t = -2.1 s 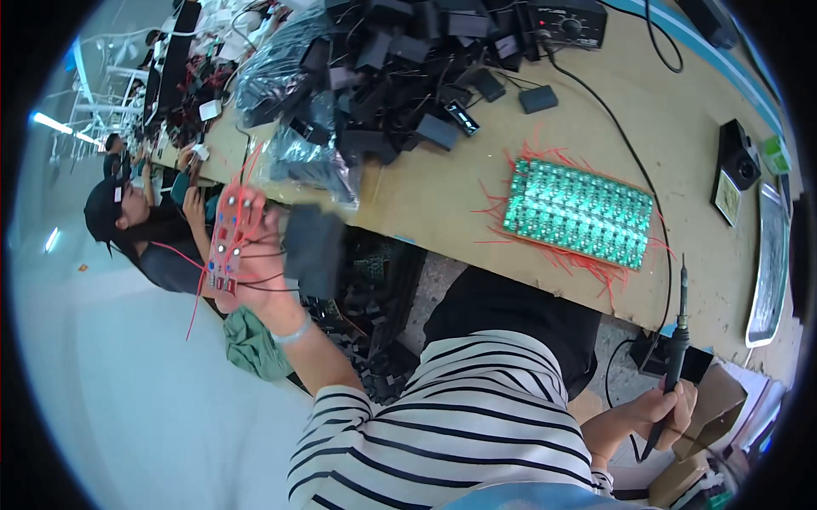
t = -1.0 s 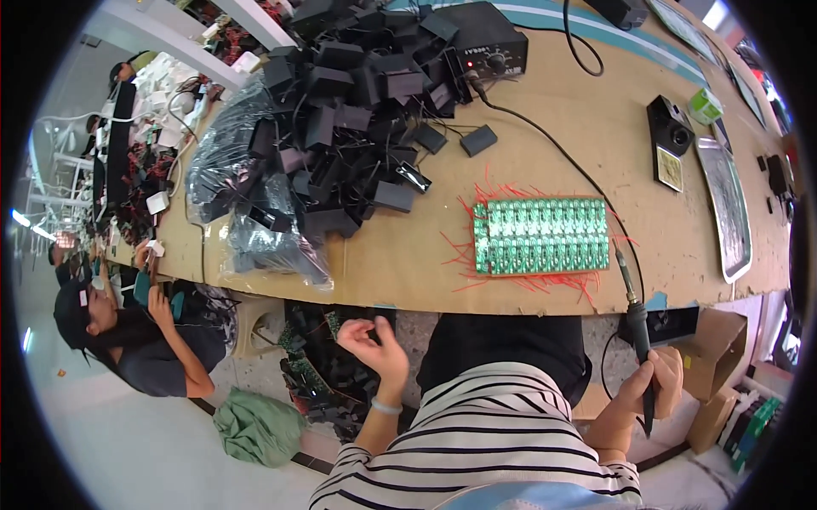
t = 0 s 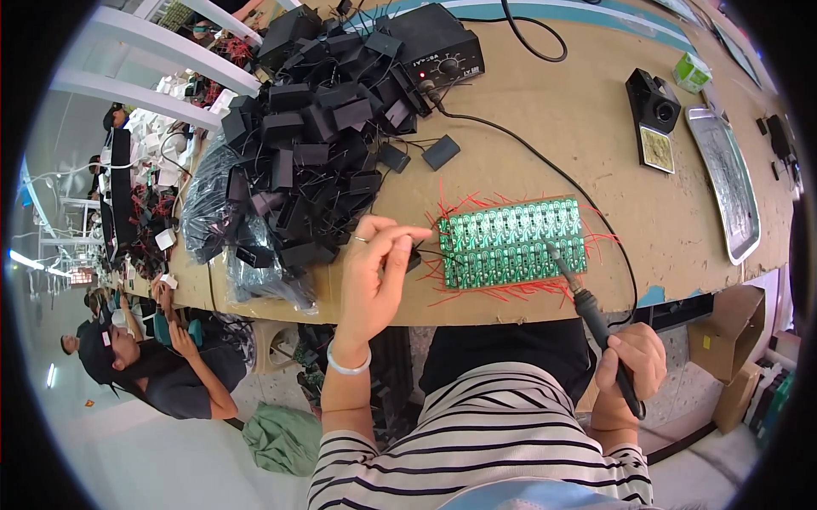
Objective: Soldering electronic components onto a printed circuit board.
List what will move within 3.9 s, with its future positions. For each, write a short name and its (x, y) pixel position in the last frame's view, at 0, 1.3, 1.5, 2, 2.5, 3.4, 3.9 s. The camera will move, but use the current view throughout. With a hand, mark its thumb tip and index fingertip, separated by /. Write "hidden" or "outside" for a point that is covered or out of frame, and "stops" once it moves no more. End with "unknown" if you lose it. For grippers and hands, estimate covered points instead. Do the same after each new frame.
soldering iron: (592, 316) (523, 282) (518, 283) (523, 292) (557, 287) (557, 303) (538, 316)
black box capacitor with leads: (411, 259) hidden hidden hidden hidden (402, 241) (395, 228)
left hand: (404, 238)/(419, 233) (449, 231)/(447, 227) (449, 231)/(448, 228) (451, 234)/(448, 228) (448, 233)/(445, 228) (437, 256)/(439, 250) (442, 248)/(443, 241)
right hand: (606, 344)/(614, 340) (546, 302)/(551, 298) (534, 305)/(538, 304) (536, 325)/(535, 320) (572, 322)/(579, 314) (571, 333)/(581, 325) (555, 343)/(560, 337)

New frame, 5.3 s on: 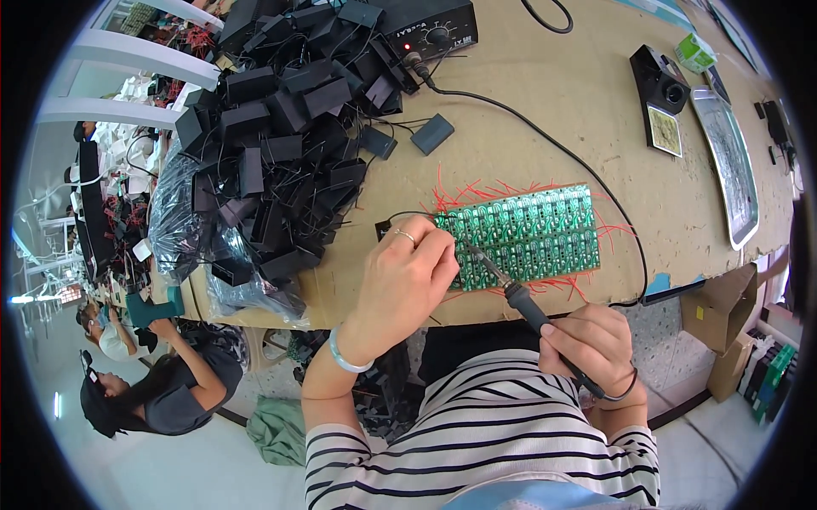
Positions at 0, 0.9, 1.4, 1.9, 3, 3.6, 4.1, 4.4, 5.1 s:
soldering iron: (525, 305) (563, 312) (568, 318) (565, 314) (540, 286) (570, 297) (563, 303) (548, 304) (531, 308)
black box capacitor with leads: (383, 229) (384, 229) (397, 239) stops
left hand: (445, 251)/(446, 244) (444, 253)/(444, 247) (442, 262)/(444, 248) (426, 280)/(424, 276) (456, 223)/(454, 222) (441, 231)/(446, 214) (426, 277)/(443, 264) (450, 247)/(462, 236) (461, 247)/(465, 238)
right hand: (546, 330)/(549, 328) (576, 340)/(585, 339) (580, 345)/(591, 342) (581, 341)/(591, 340) (558, 313)/(565, 310) (585, 327)/(596, 323) (580, 329)/(589, 327) (565, 327)/(574, 323) (549, 338)/(553, 336)

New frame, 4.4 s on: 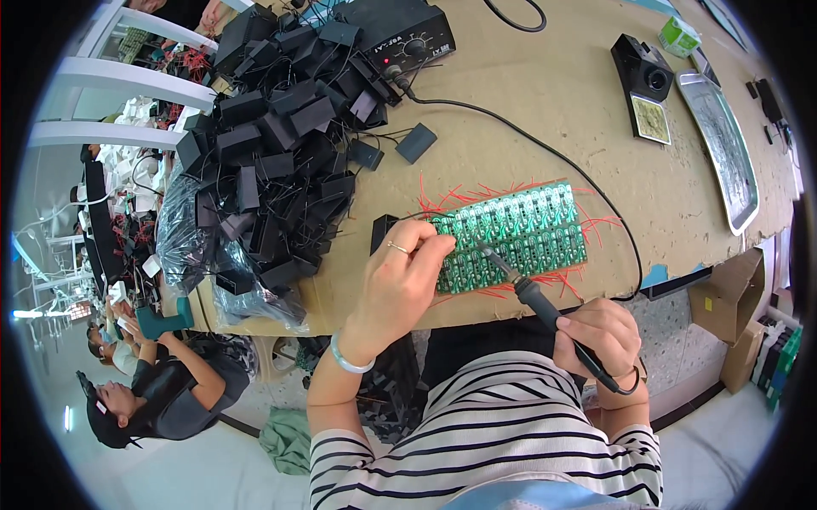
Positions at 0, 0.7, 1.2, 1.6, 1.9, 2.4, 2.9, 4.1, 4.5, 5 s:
soldering iron: (537, 301) (520, 305) (561, 302) (560, 303) (570, 306) (574, 304) (549, 279) (555, 279) (562, 287) (564, 290)
black box capacitor with leads: hidden hidden hidden hidden hidden hidden hidden (369, 215) (376, 201) (390, 203)
left hand: (439, 250)/(449, 238) (450, 249)/(452, 241) (449, 251)/(452, 244) (446, 251)/(448, 245) (448, 250)/(450, 239) (307, 185)/(301, 182) (437, 219)/(451, 208) (454, 215)/(451, 213) (452, 215)/(454, 209) (381, 240)/(402, 222)
right hand: (557, 324)/(563, 319) (540, 335)/(543, 332) (575, 334)/(584, 331) (578, 332)/(585, 332) (585, 336)/(591, 334) (589, 332)/(598, 331) (567, 304)/(575, 301) (572, 305)/(581, 303) (576, 312)/(586, 309) (586, 313)/(592, 313)

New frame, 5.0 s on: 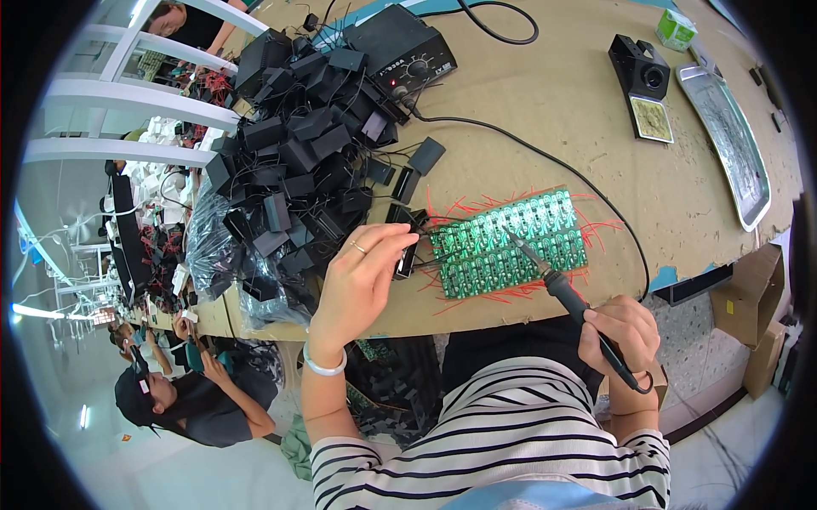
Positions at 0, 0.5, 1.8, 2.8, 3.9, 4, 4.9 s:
soldering iron: (566, 295) (567, 298) (574, 304) (531, 307) (550, 299) (551, 298) (566, 301)
black box capacitor with leads: (400, 217) (399, 226) hidden (391, 233) stops
left hand: (392, 251)/(410, 234) (404, 231)/(402, 219) (431, 238)/(448, 223) (467, 251)/(468, 243) stops
right hand: (588, 317)/(593, 316) (584, 320)/(592, 317) (593, 326)/(600, 325) (553, 333)/(552, 335) (569, 327)/(576, 320) (569, 326)/(575, 317) (581, 330)/(586, 322)

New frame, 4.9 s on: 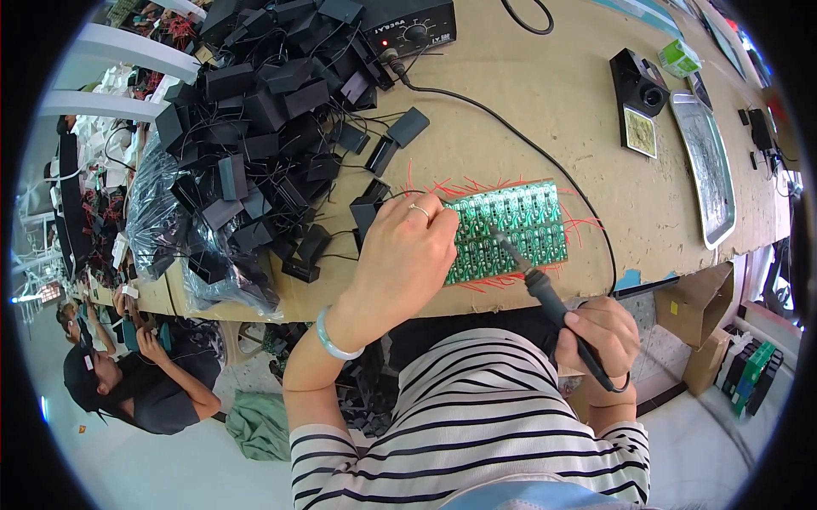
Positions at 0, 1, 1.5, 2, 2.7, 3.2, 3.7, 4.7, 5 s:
soldering iron: (545, 295) (569, 288) (574, 283) (566, 283) (536, 268) (520, 276) (562, 276) (545, 296) (536, 294)
black box capacitor with leads: (382, 156) (382, 156) (351, 175) (363, 181) hidden hidden hidden hidden hidden
black box capacitor with leads: hidden (323, 164) (309, 181) (324, 187) (347, 197) (358, 203) (360, 202) (376, 203) (373, 206)
left hand: (445, 235)/(445, 230) (331, 175)/(312, 155) (224, 161)/(245, 150) (200, 181)/(222, 147) (452, 205)/(450, 203) (451, 208)/(451, 202) (452, 210)/(451, 206) (442, 242)/(447, 234) (449, 238)/(453, 232)
right hand: (557, 324)/(567, 319) (589, 316)/(594, 312) (594, 310)/(600, 307) (583, 309)/(594, 303) (555, 290)/(565, 285) (536, 306)/(538, 303) (574, 309)/(584, 303) (559, 321)/(570, 316) (551, 318)/(560, 312)

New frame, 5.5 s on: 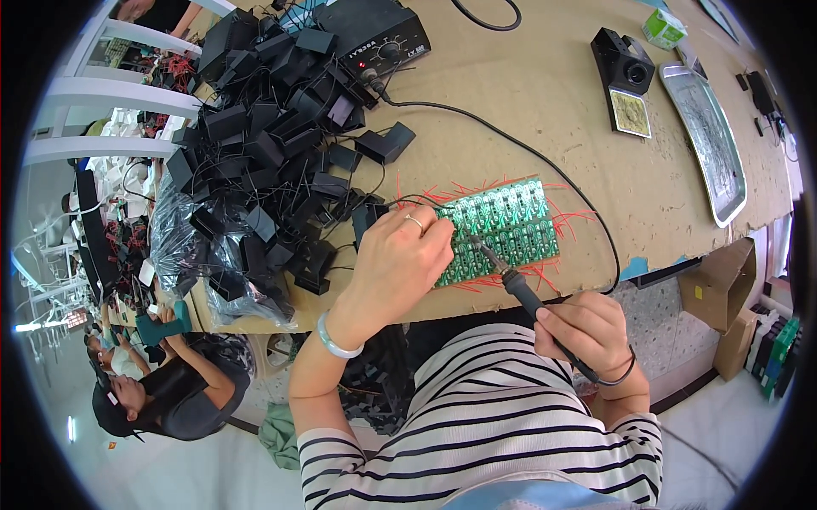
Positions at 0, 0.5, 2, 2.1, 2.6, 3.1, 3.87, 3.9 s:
soldering iron: (522, 292) (555, 287) (552, 277) (546, 271) (533, 264) (523, 272) (577, 267) (577, 267)
left hand: (443, 242)/(439, 237) (445, 240)/(439, 237) (390, 183)/(402, 176) (434, 203)/(439, 196) (442, 211)/(451, 206) (447, 218)/(452, 208) (428, 187)/(444, 171) (425, 178)/(442, 161)
right hand: (544, 316)/(545, 312) (571, 317)/(578, 313) (568, 300)/(577, 296) (566, 293)/(573, 289) (554, 284)/(561, 279) (541, 299)/(544, 298) (589, 297)/(599, 289) (590, 297)/(600, 288)

